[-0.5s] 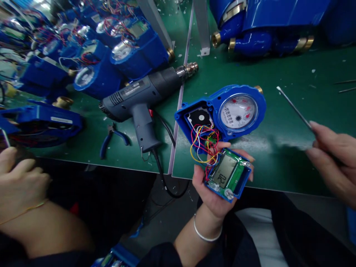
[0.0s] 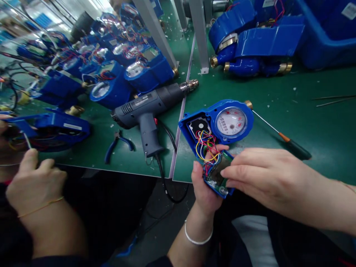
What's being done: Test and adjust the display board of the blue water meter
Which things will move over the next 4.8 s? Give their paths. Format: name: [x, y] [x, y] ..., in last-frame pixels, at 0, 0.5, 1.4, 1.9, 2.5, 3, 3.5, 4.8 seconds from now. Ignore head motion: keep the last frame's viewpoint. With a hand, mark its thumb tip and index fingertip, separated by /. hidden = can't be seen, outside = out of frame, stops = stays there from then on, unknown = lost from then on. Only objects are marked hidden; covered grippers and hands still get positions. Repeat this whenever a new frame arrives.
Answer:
LCD display board in blue tray: [219, 174] [218, 182] [218, 177] [216, 175] [215, 176] [216, 180] [218, 177] [217, 179]
left hand: [196, 162]/[226, 152] [195, 163]/[219, 158] [198, 161]/[224, 154] [199, 161]/[224, 151] [201, 163]/[223, 149] [203, 161]/[225, 152] [196, 158]/[217, 151] unknown
right hand: [236, 190]/[224, 186] [217, 182]/[220, 189] [221, 190]/[218, 190] [218, 190]/[218, 193] [218, 185]/[222, 193] [219, 177]/[224, 188] [224, 171]/[215, 170] [212, 183]/[211, 183]

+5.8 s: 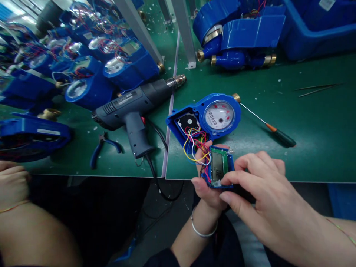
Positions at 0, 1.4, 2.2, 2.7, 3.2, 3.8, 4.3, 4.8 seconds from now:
LCD display board in blue tray: [219, 168] [218, 165] [206, 168] [200, 173] [201, 172] [207, 169] [195, 176] [202, 175]
left hand: [189, 182]/[207, 151] [196, 176]/[213, 149] [181, 158]/[210, 145] [185, 156]/[198, 156] [184, 156]/[198, 161] [183, 156]/[213, 147] unknown
right hand: [226, 191]/[223, 185] [226, 182]/[226, 191] [223, 183]/[213, 177] [200, 173]/[206, 181] unknown

